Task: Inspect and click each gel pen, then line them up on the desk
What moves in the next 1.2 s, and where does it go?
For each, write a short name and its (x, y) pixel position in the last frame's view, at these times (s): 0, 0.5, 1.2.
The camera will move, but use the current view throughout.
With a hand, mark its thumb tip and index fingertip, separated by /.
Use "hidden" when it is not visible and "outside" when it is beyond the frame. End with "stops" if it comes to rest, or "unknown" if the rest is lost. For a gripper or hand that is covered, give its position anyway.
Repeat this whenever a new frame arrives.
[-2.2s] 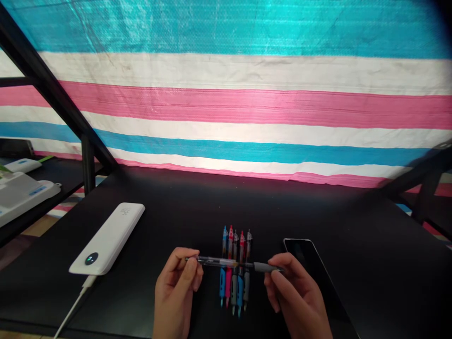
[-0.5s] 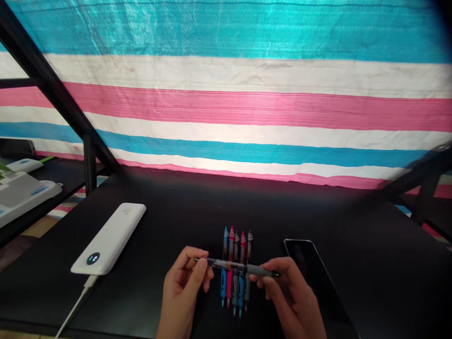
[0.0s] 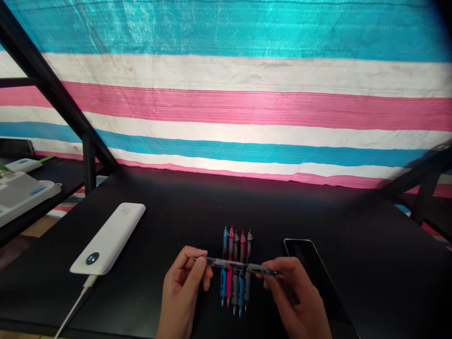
right hand: (266, 270)/(266, 269) (265, 273)/(263, 273) (262, 275)/(263, 288)

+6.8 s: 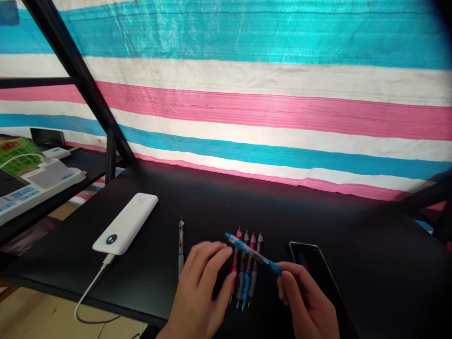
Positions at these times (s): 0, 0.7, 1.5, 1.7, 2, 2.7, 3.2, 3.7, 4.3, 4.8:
blue gel pen: (256, 254) (239, 274) (233, 267) (237, 265) (236, 266) (235, 263) (233, 265) (234, 264) stops
left hand: (225, 269)/(234, 253) (236, 275)/(237, 267) (223, 261)/(230, 263) (218, 262)/(221, 252) (219, 260)/(220, 260) (211, 257)/(210, 256) (207, 260)/(206, 258) (208, 259)/(207, 258) (208, 258)/(207, 256) (203, 252)/(202, 251)
right hand: (284, 268)/(274, 273) (262, 272)/(250, 280) (254, 277)/(249, 273) (264, 269)/(256, 274) (265, 268)/(259, 292) (267, 266)/(263, 289) (271, 263)/(260, 284) (268, 264)/(263, 284) (267, 264)/(263, 283) (270, 266)/(269, 269)

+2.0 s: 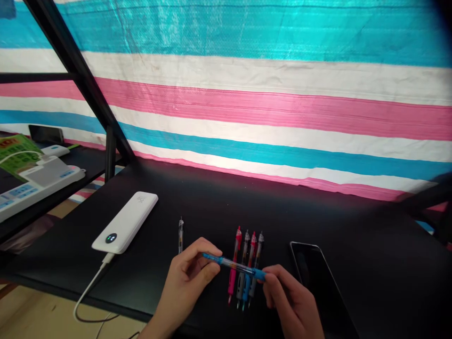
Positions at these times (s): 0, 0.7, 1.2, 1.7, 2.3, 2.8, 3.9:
left hand: (220, 261)/(221, 260) (212, 257)/(211, 256) (207, 260)/(207, 258) (209, 259)/(208, 258) (209, 258)/(208, 256) (203, 252)/(203, 250) (196, 247)/(197, 250)
right hand: (266, 268)/(260, 292) (268, 266)/(264, 289) (272, 264)/(261, 284) (270, 265)/(265, 285) (268, 264)/(264, 284) (272, 266)/(270, 269) (298, 270)/(294, 275)

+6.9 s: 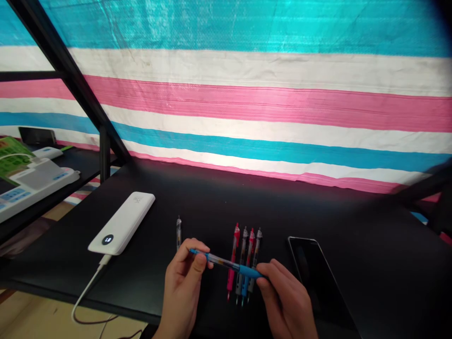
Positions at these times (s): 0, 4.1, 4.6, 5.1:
blue gel pen: (227, 264) (185, 231) stops
pink gel pen: (232, 262) (232, 262) (221, 259) (227, 266)
left hand: (204, 250)/(205, 250) (214, 269)/(230, 266) (218, 258)/(229, 262) (225, 263)/(237, 261)

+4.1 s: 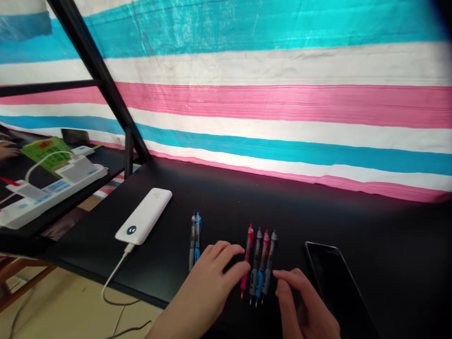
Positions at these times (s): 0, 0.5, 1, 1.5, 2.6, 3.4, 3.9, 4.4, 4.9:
pink gel pen: (246, 261) (236, 258) (243, 265) (246, 267) (244, 261) (243, 260) (243, 259) (246, 260) (255, 263)
left hand: (228, 266)/(245, 265) (232, 256)/(243, 262) (240, 262)/(253, 260) (245, 265)/(251, 254) (219, 250)/(221, 247) (218, 250)/(219, 247) (217, 250)/(218, 246) (214, 248)/(216, 246) (207, 245)/(210, 245)

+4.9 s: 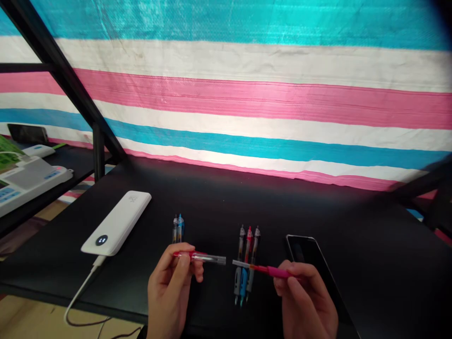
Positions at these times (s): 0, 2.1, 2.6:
left hand: (186, 251)/(190, 250) (200, 252)/(204, 249) (197, 250)/(203, 249)

